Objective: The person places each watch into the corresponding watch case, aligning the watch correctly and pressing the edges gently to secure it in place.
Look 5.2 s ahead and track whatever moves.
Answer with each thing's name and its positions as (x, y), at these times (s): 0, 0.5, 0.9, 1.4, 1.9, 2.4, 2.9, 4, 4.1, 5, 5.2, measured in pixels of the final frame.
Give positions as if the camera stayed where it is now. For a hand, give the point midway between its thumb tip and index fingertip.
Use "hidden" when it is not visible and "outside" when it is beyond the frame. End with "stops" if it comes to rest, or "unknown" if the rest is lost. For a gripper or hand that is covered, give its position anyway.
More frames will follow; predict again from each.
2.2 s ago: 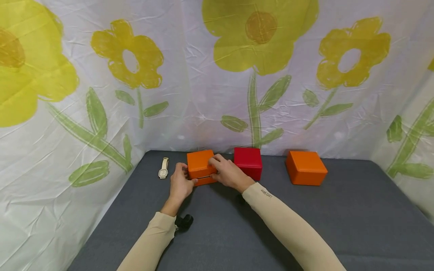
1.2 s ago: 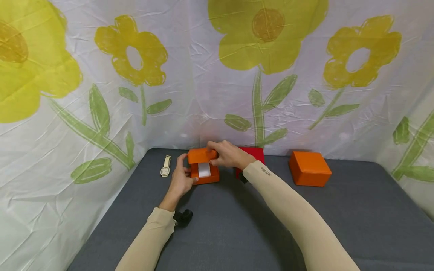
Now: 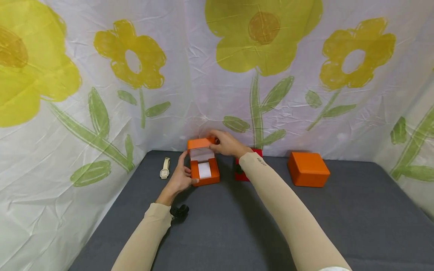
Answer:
cream and gold wristwatch: (164, 173) (164, 173) (164, 173) (164, 173) (164, 173) (164, 173) (165, 173) (166, 173) (167, 174) (170, 173) (174, 172)
left hand: (189, 166) (190, 165) (190, 165) (190, 170) (183, 175) (167, 174) (163, 176) (164, 174) (165, 175) (168, 174) (172, 173)
right hand: (203, 142) (203, 139) (203, 139) (208, 151) (203, 169) stops

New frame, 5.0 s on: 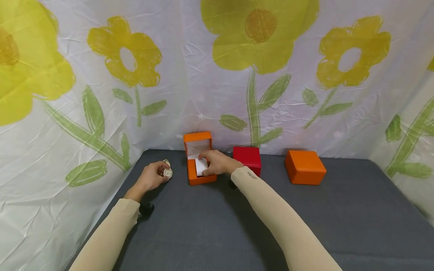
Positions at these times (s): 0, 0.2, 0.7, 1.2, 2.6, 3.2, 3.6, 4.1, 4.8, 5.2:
cream and gold wristwatch: (167, 172) (171, 171) (184, 171) (191, 167) (204, 165) (205, 167) (206, 169) (207, 169) stops
white watch cushion: (201, 166) (202, 167) (204, 168) (208, 168) (216, 169) stops
left hand: (165, 173) (169, 172) (182, 171) (189, 167) (202, 166) (203, 167) stops
right hand: (197, 166) (197, 167) (198, 168) (203, 166) (212, 166) (213, 168) stops

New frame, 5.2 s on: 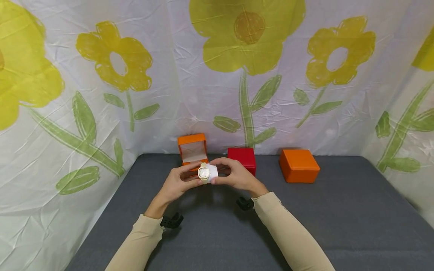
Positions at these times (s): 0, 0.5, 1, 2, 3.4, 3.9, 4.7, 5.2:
cream and gold wristwatch: (203, 172) (205, 173) (205, 173) (202, 177) (203, 172) (199, 171) (194, 166) (195, 166)
white watch cushion: (210, 173) (209, 174) (207, 174) (205, 176) (205, 175) (201, 173) (196, 169) (196, 169)
left hand: (199, 172) (199, 172) (200, 173) (201, 177) (198, 174) (196, 173) (191, 168) (190, 168)
right hand: (207, 173) (206, 171) (207, 172) (204, 175) (205, 174) (200, 172) (195, 167) (195, 168)

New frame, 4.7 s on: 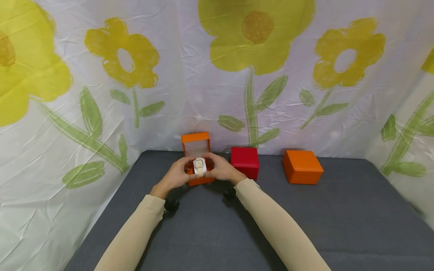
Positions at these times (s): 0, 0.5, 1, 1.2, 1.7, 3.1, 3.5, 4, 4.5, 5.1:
left hand: (194, 166) (194, 167) (193, 168) (192, 167) (186, 171) (183, 163) (184, 163) (185, 165) (187, 168) (187, 170)
right hand: (198, 166) (198, 166) (198, 167) (199, 164) (203, 141) (199, 141) (200, 146) (202, 152) (204, 162) (204, 167)

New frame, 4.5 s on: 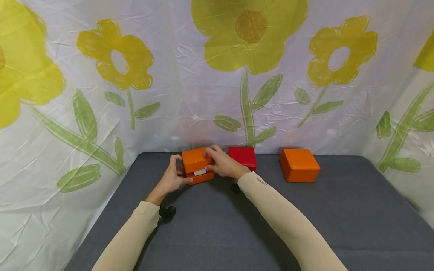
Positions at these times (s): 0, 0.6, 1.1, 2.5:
left hand: (184, 169) (184, 171) (184, 169) (176, 166)

